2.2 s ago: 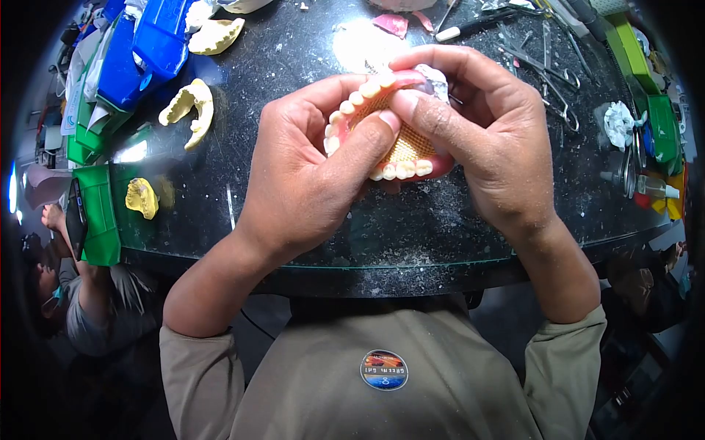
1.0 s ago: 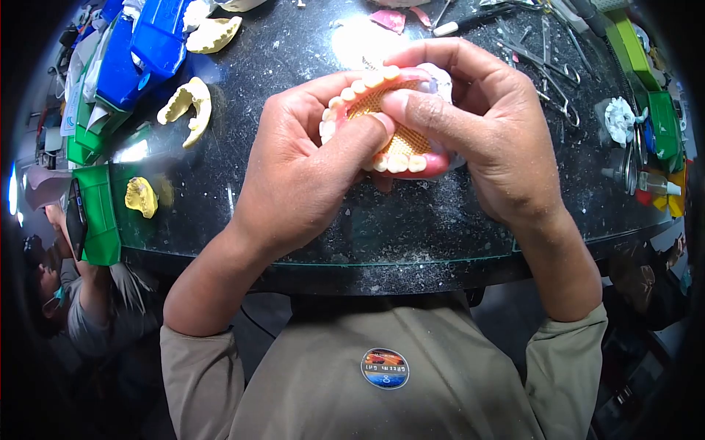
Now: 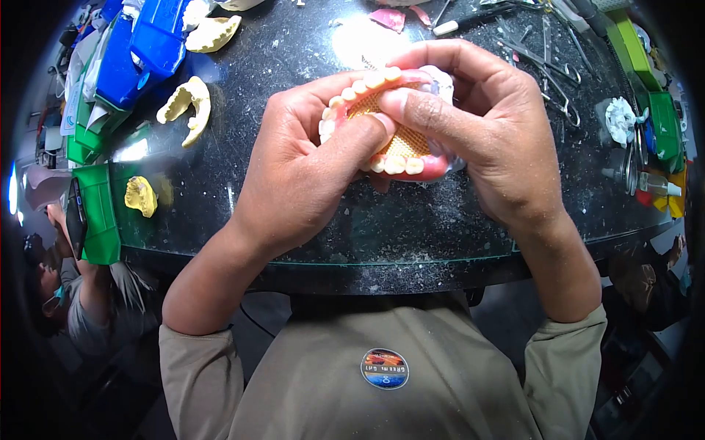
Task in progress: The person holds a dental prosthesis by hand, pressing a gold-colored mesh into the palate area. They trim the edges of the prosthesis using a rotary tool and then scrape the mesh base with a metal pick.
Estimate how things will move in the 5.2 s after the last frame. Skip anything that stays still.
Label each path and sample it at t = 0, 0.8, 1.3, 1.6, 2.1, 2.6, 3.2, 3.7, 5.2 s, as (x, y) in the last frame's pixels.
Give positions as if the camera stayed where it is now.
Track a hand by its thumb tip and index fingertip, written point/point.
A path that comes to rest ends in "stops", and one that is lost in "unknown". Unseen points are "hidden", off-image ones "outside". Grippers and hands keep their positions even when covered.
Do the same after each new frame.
denture with gold mesh on plaster cast: (390, 122) (392, 129) (384, 120) (374, 116) (363, 113) (354, 107) (349, 94) (352, 93) (404, 135)
left hand: (385, 121)/(403, 85) (390, 127)/(405, 91) (360, 122)/(389, 104) (319, 98)/(359, 85) (282, 74)/(343, 74) (264, 73)/(310, 70) (261, 67)/(296, 58) (346, 88)/(366, 50) (415, 139)/(416, 93)
right hand: (402, 101)/(393, 68) (398, 108)/(393, 76) (438, 82)/(396, 64) (439, 75)/(396, 65) (439, 77)/(395, 61) (435, 86)/(397, 63) (420, 127)/(413, 66) (405, 139)/(406, 50) (395, 111)/(378, 71)

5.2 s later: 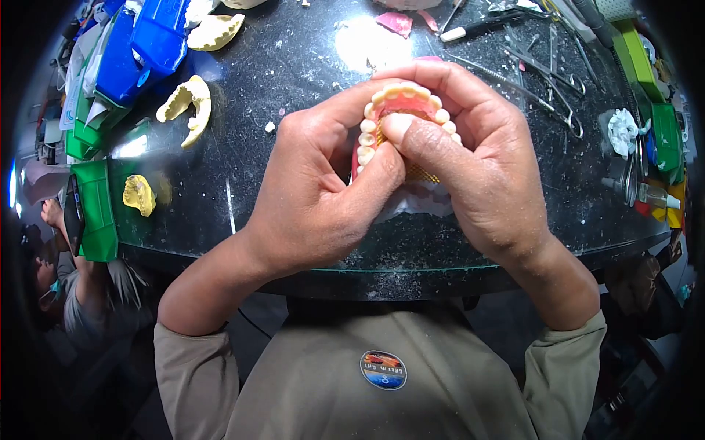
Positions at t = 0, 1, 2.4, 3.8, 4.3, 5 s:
denture with gold mesh on plaster cast: (408, 145) (398, 139) (377, 132) (407, 148) (380, 92) (382, 74)
left hand: (418, 150)/(421, 103) (404, 142)/(411, 97) (310, 117)/(349, 75) (413, 158)/(417, 88) (333, 97)/(361, 59) (291, 72)/(336, 56)
right hand: (399, 122)/(383, 79) (400, 113)/(375, 67) (458, 122)/(391, 68) (416, 120)/(391, 65) (471, 63)/(414, 39) (458, 75)/(419, 51)

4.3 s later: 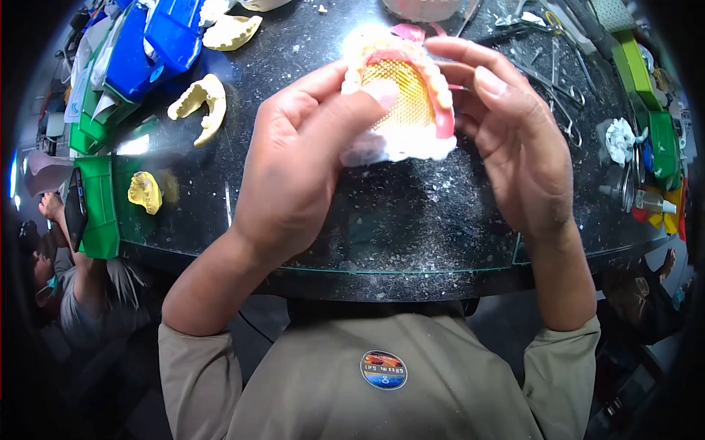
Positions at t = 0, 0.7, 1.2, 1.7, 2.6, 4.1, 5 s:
denture with gold mesh on plaster cast: (400, 101) (404, 84) (404, 86) (407, 87) (405, 87) (395, 86) (428, 155)
left hand: (360, 103)/(380, 68) (321, 77)/(363, 65) (306, 92)/(361, 60) (340, 79)/(365, 71) (304, 83)/(352, 61) (285, 53)/(385, 49) (421, 174)/(435, 120)
right hand: (486, 79)/(431, 52) (473, 89)/(434, 64) (481, 95)/(437, 65) (486, 102)/(438, 64) unknown

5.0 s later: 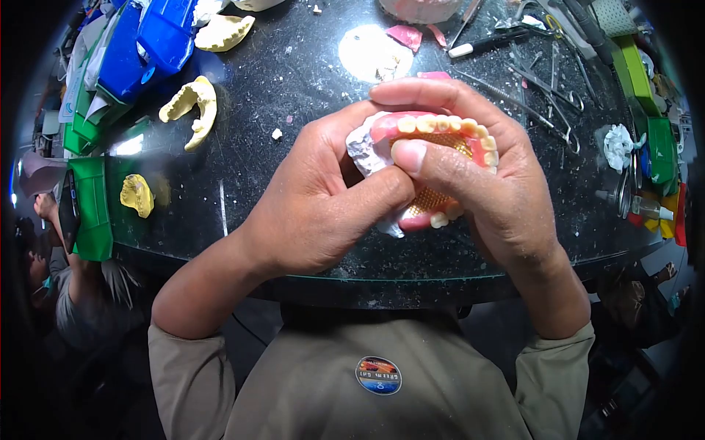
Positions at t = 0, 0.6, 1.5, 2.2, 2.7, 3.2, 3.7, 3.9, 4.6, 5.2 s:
denture with gold mesh on plaster cast: (422, 165) (421, 166) (418, 169) (415, 164) (406, 165) (414, 165) (415, 164) (415, 164) (412, 148) (404, 133)
left hand: (414, 184)/(431, 127) (413, 181)/(426, 121) (413, 181)/(429, 136) (405, 178)/(424, 133) (405, 173)/(427, 148) (417, 175)/(435, 139) (419, 181)/(435, 131) (418, 181)/(433, 129) (403, 152)/(431, 122) (370, 124)/(416, 117)
right hand: (412, 150)/(382, 98) (405, 148)/(381, 104) (408, 148)/(385, 112) (403, 138)/(384, 103) (403, 147)/(386, 107) (407, 147)/(385, 100) (406, 147)/(383, 103) (406, 144)/(383, 101) (456, 97)/(398, 67) (491, 88)/(420, 37)

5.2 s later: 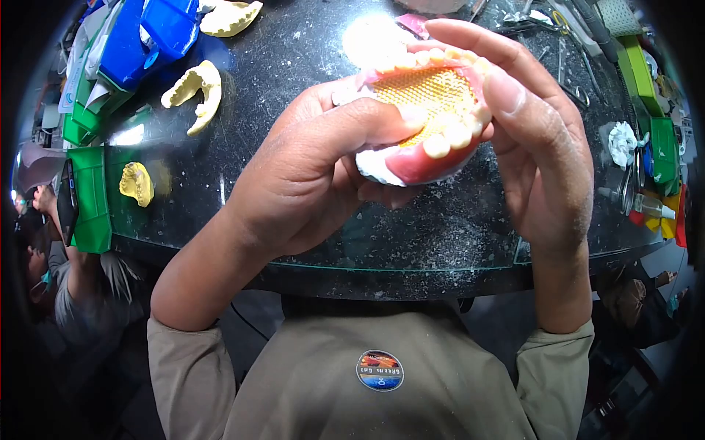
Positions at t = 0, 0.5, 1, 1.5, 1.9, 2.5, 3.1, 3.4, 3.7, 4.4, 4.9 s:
denture with gold mesh on plaster cast: (421, 114) (420, 108) (415, 92) (432, 37) (434, 31) (440, 28) (451, 32) (451, 38) (453, 48) (455, 127) (340, 11)
rotary handpiece with cutting disc: (594, 26) (594, 26) (594, 26) (594, 26) (594, 26) (594, 26) (594, 26) (594, 26) (594, 26) (594, 26) (591, 4)
left hand: (388, 104)/(431, 101) (388, 89)/(431, 97) (314, 51)/(424, 62) (384, 60)/(394, 8) (420, 60)/(386, 3) (305, 31)/(431, 28) (312, 39)/(437, 27) (322, 47)/(431, 34) (327, 29)/(436, 47) (485, 224)/(460, 70) (295, 37)/outside
right hand: (512, 70)/(437, 22) (511, 81)/(442, 37) (514, 76)/(456, 29) (518, 90)/(491, 16) (511, 93)/(484, 22) (530, 106)/(495, 12) (524, 116)/(505, 11) (507, 138)/(516, 11) (520, 145)/(518, 12) (612, 64)/outside (581, 1)/outside

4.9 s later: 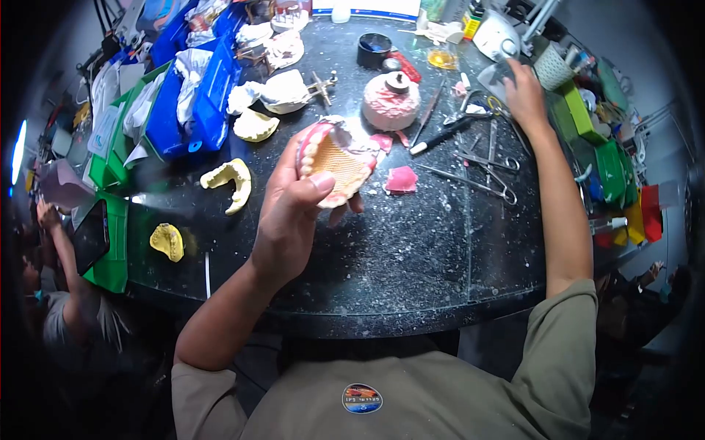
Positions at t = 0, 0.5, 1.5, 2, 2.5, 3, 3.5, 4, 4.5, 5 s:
denture with gold mesh on plaster cast: (339, 162) (367, 182) (368, 213) (379, 214) (371, 231) (367, 237) stops
rotary handpiece with cutting disc: (515, 79) (491, 131) (455, 183) (450, 226) (449, 193) (433, 206) (421, 211) (416, 215) stops
left hand: (325, 181)/(338, 129) (392, 236)/(361, 131) (377, 244)/(375, 195) (394, 258)/(388, 169) (374, 263)/(371, 224) (368, 270)/(365, 231) (363, 273)/(358, 233) (371, 277)/(362, 232) (378, 281)/(362, 231) (378, 283)/(359, 231)
right hand: (510, 78)/(510, 59) (465, 136)/(473, 108) (432, 190)/(431, 170) (417, 219)/(414, 197) (410, 244)/(431, 187) (398, 250)/(437, 204) (398, 251)/(423, 203) (393, 253)/(422, 210) stops

